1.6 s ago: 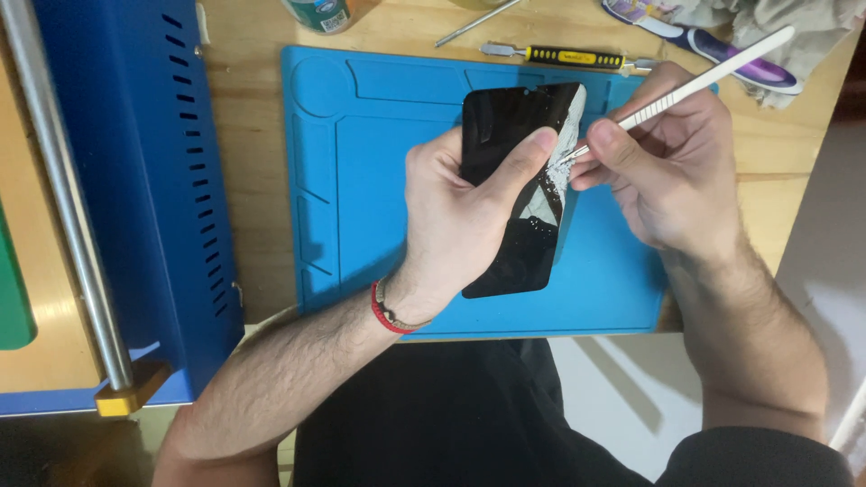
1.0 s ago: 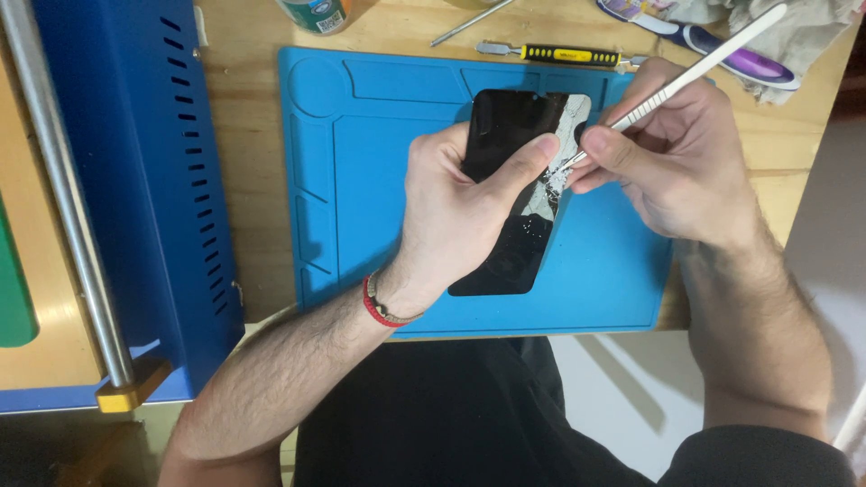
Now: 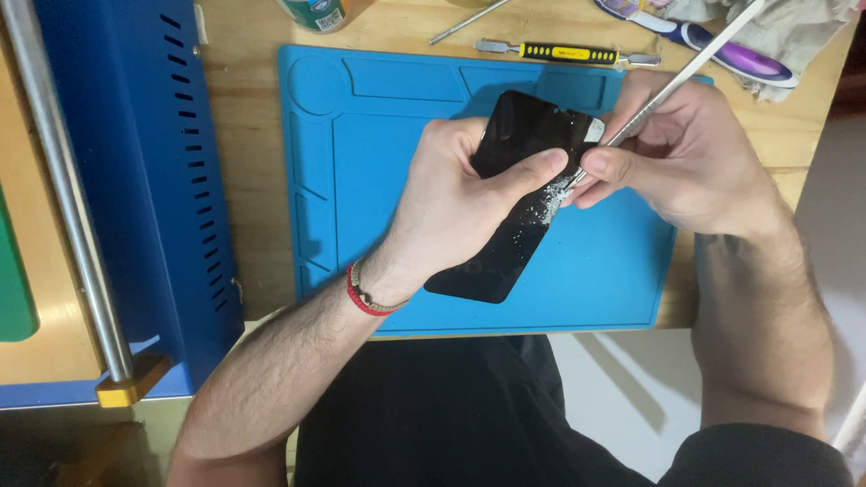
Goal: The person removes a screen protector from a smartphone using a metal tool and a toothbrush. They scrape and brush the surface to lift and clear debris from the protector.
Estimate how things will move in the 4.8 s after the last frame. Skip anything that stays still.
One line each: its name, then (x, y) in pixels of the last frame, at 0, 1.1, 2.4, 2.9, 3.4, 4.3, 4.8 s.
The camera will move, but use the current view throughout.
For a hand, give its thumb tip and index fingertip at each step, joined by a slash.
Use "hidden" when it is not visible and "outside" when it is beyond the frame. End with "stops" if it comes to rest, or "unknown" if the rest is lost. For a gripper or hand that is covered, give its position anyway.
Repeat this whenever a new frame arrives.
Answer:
cracked black smartphone screen: (516, 198) (480, 175) (448, 131) (450, 134) (454, 136) stops
metal scalpel: (670, 88) (601, 74) (603, 158) (564, 172) (590, 157) (608, 152) (582, 145)
left hand: (560, 153)/(510, 188) (530, 128)/(474, 164) (478, 63)/(416, 141) (485, 70)/(426, 139) (488, 70)/(428, 137) (493, 73)/(432, 139) (493, 73)/(443, 137)
right hand: (588, 167)/(605, 151) (554, 134)/(570, 117) (571, 142)/(565, 124) (548, 161)/(542, 146) (579, 176)/(573, 158) (584, 139)/(565, 132) (592, 164)/(579, 144)

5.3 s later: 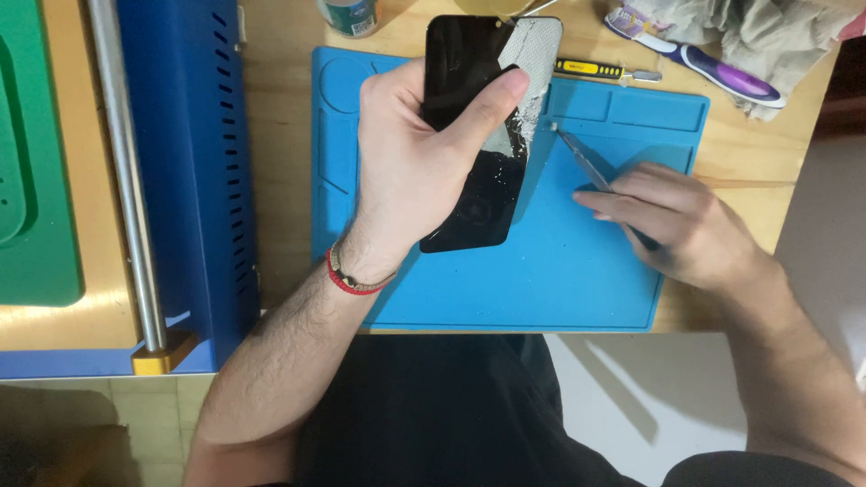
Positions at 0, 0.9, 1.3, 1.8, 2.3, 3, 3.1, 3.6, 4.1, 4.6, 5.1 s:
cracked black smartphone screen: (482, 138) (478, 141) (478, 139) (480, 140) (473, 136) (475, 136) (476, 136) (472, 134) (474, 134) (472, 136) (463, 127)
metal scalpel: (602, 185) (637, 135) (589, 177) (591, 169) (594, 159) (595, 185) (610, 177) (624, 126) (604, 162) (639, 156) (608, 116)
left hand: (518, 80)/(451, 141) (515, 79)/(441, 137) (515, 78)/(443, 141) (517, 78)/(448, 141) (508, 70)/(443, 137) (510, 74)/(479, 125) (513, 74)/(468, 132) (506, 73)/(456, 136) (509, 75)/(467, 133) (508, 72)/(448, 139) (496, 65)/(431, 131)
right hand: (612, 201)/(582, 197) (651, 132)/(621, 126) (591, 202)/(582, 185) (832, 129)/(760, 96) (586, 178)/(568, 131) (601, 213)/(597, 188) (627, 222)/(614, 183) (649, 122)/(622, 117) (642, 171)/(612, 161) (660, 164)/(634, 150) (626, 116)/(602, 110)

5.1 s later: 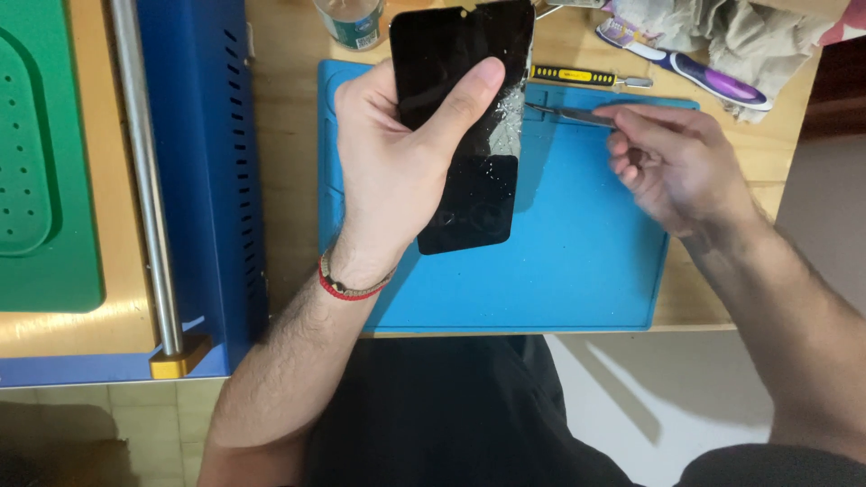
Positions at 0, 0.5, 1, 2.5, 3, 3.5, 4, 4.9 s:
cracked black smartphone screen: (464, 133) (462, 133) (508, 168) (520, 180) (519, 179) (517, 183) (512, 181) (508, 168)
metal scalpel: (602, 120) (657, 124) (716, 81) (681, 130) (682, 126) (675, 123) (666, 122) (687, 115)
left hand: (495, 73)/(434, 137) (492, 70)/(479, 96) (543, 116)/(488, 156) (559, 131)/(525, 165) (563, 136)/(510, 175) (562, 136)/(506, 175) (556, 135)/(499, 174) (547, 119)/(472, 161)
right hand: (619, 120)/(596, 114) (657, 112)/(677, 129) (759, 35)/(719, 60) (615, 157)/(632, 147) (620, 156)/(638, 143) (611, 162)/(622, 154) (607, 159)/(625, 151) (628, 141)/(637, 132)

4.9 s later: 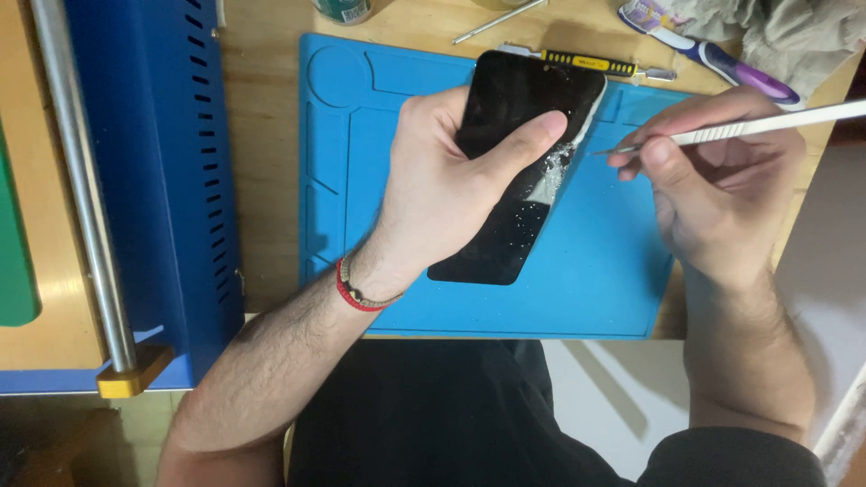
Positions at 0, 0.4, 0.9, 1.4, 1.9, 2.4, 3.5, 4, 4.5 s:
cracked black smartphone screen: (511, 170) (516, 177) (513, 172) (487, 145) (488, 148) (477, 140) (505, 175) (508, 171) (500, 159)
metal scalpel: (733, 130) (710, 140) (728, 118) (698, 83) (706, 122) stops
purple and white toothbrush: (712, 54) (712, 54) (712, 54) (712, 54) (712, 54) (733, 52) (659, 176) (597, 217) (590, 226)
left hand: (560, 117)/(471, 161) (564, 124)/(487, 166) (563, 123)/(484, 167) (523, 81)/(448, 147) (526, 81)/(447, 147) (514, 69)/(444, 139) (552, 116)/(489, 166) (552, 116)/(488, 171) (535, 95)/(493, 159)
right hand: (649, 143)/(659, 132) (620, 155)/(633, 147) (656, 137)/(662, 128) (627, 63)/(674, 53) (736, 77)/(710, 75) (712, 56)/(739, 39) (634, 174)/(638, 154) (565, 221)/(572, 197) (558, 232)/(580, 200)

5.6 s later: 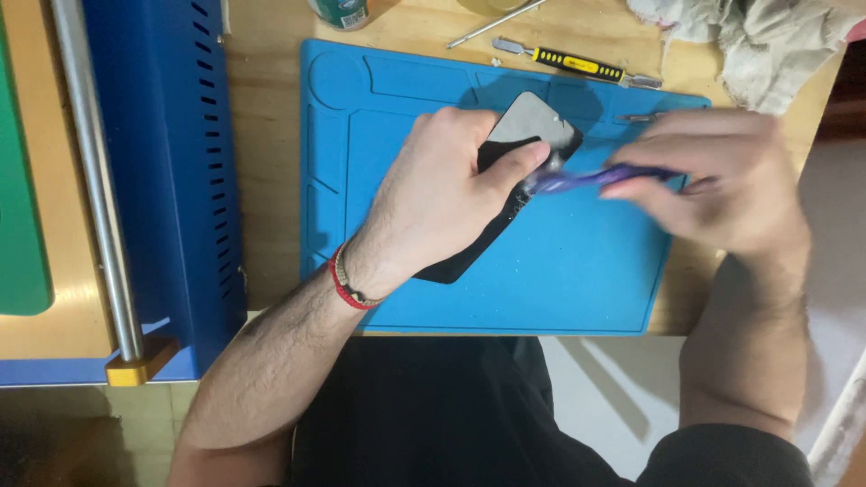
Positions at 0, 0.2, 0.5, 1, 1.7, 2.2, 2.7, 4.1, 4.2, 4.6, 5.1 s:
purple and white toothbrush: (622, 173) (630, 156) (621, 163) (622, 155) (575, 193) (591, 183) (599, 170) (607, 169) (608, 168) (605, 174) (707, 123)
left hand: (545, 146)/(465, 180) (535, 143)/(450, 171) (535, 147)/(467, 181) (533, 144)/(467, 178) (531, 148)/(479, 185) (537, 148)/(470, 182) (534, 147)/(464, 175) (539, 134)/(457, 169) (537, 137)/(463, 169) (543, 141)/(461, 171) (537, 133)/(456, 164)
right hand: (602, 196)/(606, 172) (608, 173)/(617, 151) (599, 180)/(609, 159) (601, 167)/(613, 152) (553, 211)/(556, 191) (574, 204)/(576, 178) (582, 185)/(586, 165) (579, 189)/(595, 166) (586, 184)/(596, 164) (578, 199)/(592, 168) (673, 137)/(685, 117)

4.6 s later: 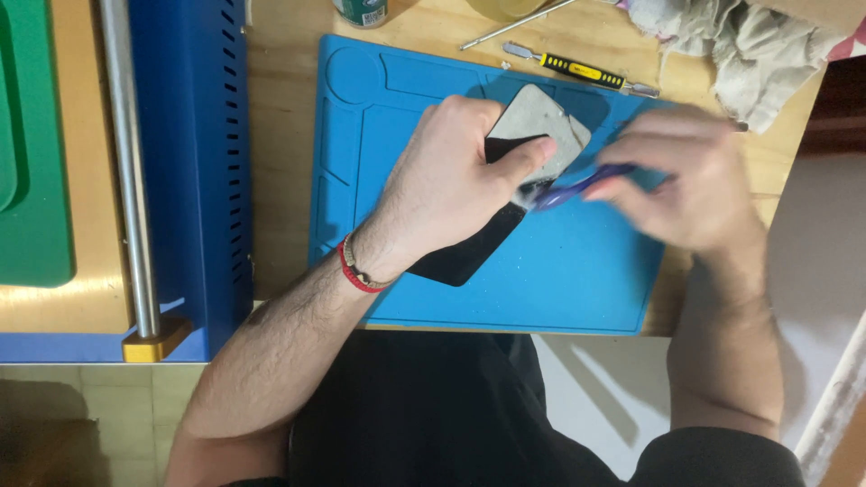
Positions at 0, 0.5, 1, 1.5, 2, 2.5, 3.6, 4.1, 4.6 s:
cracked black smartphone screen: (499, 187) (499, 177) (499, 166) (494, 147) (514, 165) (530, 171) (536, 178) stops
metal scalpel: (691, 123) (691, 123) (691, 123) (684, 125) (847, 156) (739, 181) (714, 158) (705, 152) (705, 155)
purple and white toothbrush: (612, 172) (708, 126) (707, 59) (703, 66) stops
left hand: (551, 141)/(474, 166) (546, 133)/(469, 159) (542, 118)/(483, 158) (530, 93)/(465, 140) (548, 107)/(468, 150) (560, 115)/(482, 156) (571, 132)/(506, 171) (574, 131)/(505, 174) (568, 129)/(493, 170)
right hand: (582, 198)/(595, 170) (673, 142)/(684, 125) (736, 55)/(724, 48) (683, 116)/(690, 126) (799, 159)/(834, 148) (738, 161)/(671, 170) (627, 179)/(654, 167) (615, 181)/(638, 171) (614, 180)/(640, 172)

